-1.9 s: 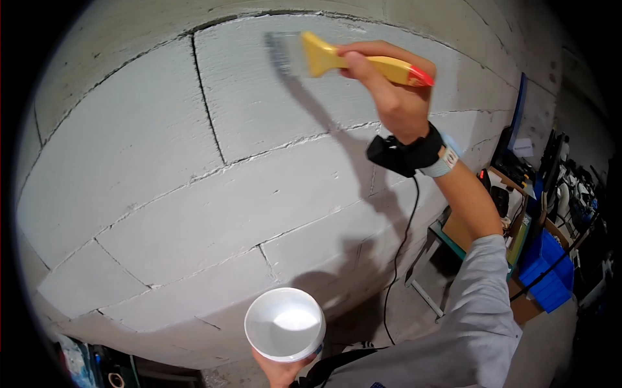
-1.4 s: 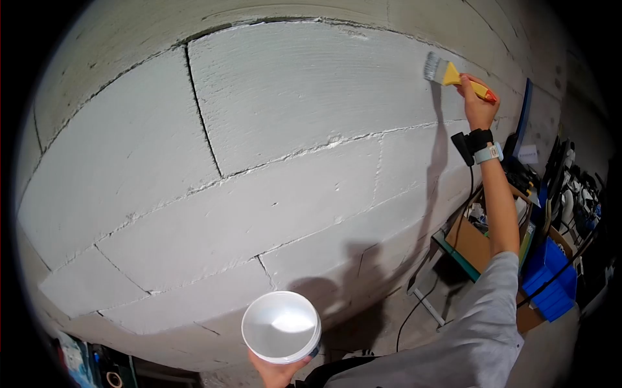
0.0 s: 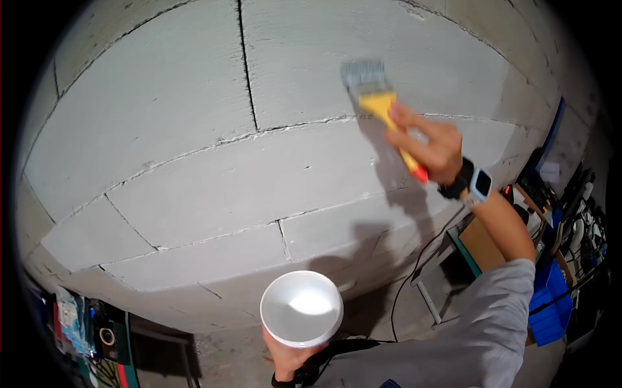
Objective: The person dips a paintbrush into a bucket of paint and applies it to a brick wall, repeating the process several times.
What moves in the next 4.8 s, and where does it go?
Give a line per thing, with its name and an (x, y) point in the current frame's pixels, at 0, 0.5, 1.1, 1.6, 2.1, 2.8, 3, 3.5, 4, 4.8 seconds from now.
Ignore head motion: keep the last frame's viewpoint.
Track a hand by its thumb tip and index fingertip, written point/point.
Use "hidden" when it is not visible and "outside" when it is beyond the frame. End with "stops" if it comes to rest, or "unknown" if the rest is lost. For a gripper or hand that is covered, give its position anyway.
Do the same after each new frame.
yellow paintbrush with red tip: (387, 113) (421, 142) (476, 59) (483, 63) (484, 77) (489, 130) (519, 87) (528, 116) (453, 146) (452, 99)
white plastic paint bucket: (301, 310) (299, 316) (311, 313) (313, 296) (341, 288) (357, 292) (364, 304) outside (408, 383) (436, 310)
left hand: (325, 338)/(279, 302) (323, 346)/(284, 305) (332, 347)/(299, 302) (335, 331)/(296, 296) (365, 319)/(324, 290) (383, 320)/(332, 290) (391, 335)/(338, 305) outside outside/(382, 386) (460, 328)/(412, 309)
right hand: (398, 142)/(389, 133) (436, 144)/(429, 138) (479, 74)/(478, 64) (484, 78)/(483, 69) (488, 94)/(487, 86) (491, 141)/(491, 138) (519, 93)/(519, 88) (527, 123)/(529, 118) (451, 155)/(452, 147) (449, 105)/(452, 104)

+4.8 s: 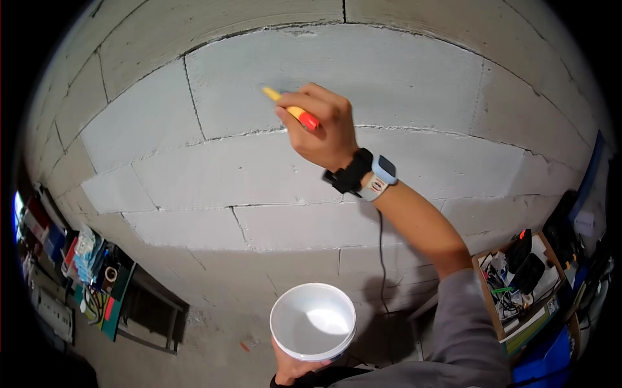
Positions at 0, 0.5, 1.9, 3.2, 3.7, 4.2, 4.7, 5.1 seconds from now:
yellow paintbrush with red tip: (285, 103) (488, 94) (437, 146) (310, 157) (312, 158) (287, 155) (283, 116) (265, 168)
white plastic paint bucket: (313, 323) (235, 291) (294, 294) (240, 294) (248, 294) (255, 295) (261, 297) (245, 300)
left hand: (329, 355)/(294, 311) (235, 322)/(227, 277) (295, 328)/(282, 282) (242, 326)/(234, 282) (250, 328)/(240, 284) (254, 328)/(246, 282) (261, 329)/(250, 277) (249, 334)/(236, 282)
right hand: (285, 109)/(283, 107) (475, 89)/(480, 88) (443, 155)/(438, 150) (323, 165)/(308, 162) (327, 151)/(315, 145) (301, 164)/(287, 161) (296, 124)/(279, 121) (275, 180)/(264, 177)

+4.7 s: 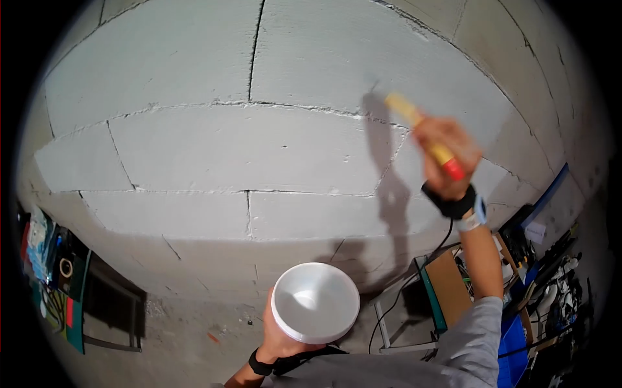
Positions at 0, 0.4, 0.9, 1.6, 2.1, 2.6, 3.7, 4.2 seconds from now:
yellow paintbrush with red tip: (413, 118) (354, 161) (374, 138) (480, 101) (487, 115) (486, 143) (477, 153) (478, 126)
white plastic paint bucket: (315, 304) (295, 309) (273, 303) (336, 298) (354, 295) (364, 296) (395, 304) (348, 319)
left hand: (324, 338)/(294, 281) (308, 347)/(275, 289) (283, 346)/(258, 285) (345, 336)/(322, 285) (366, 329)/(340, 289) (378, 329)/(344, 287) (413, 329)/(371, 292) (363, 352)/(324, 304)
right hand: (419, 130)/(416, 124) (363, 177)/(356, 172) (386, 155)/(378, 151) (481, 115)/(481, 108) (485, 131)/(485, 126) (482, 156)/(484, 152) (477, 164)/(477, 163) (473, 134)/(478, 130)

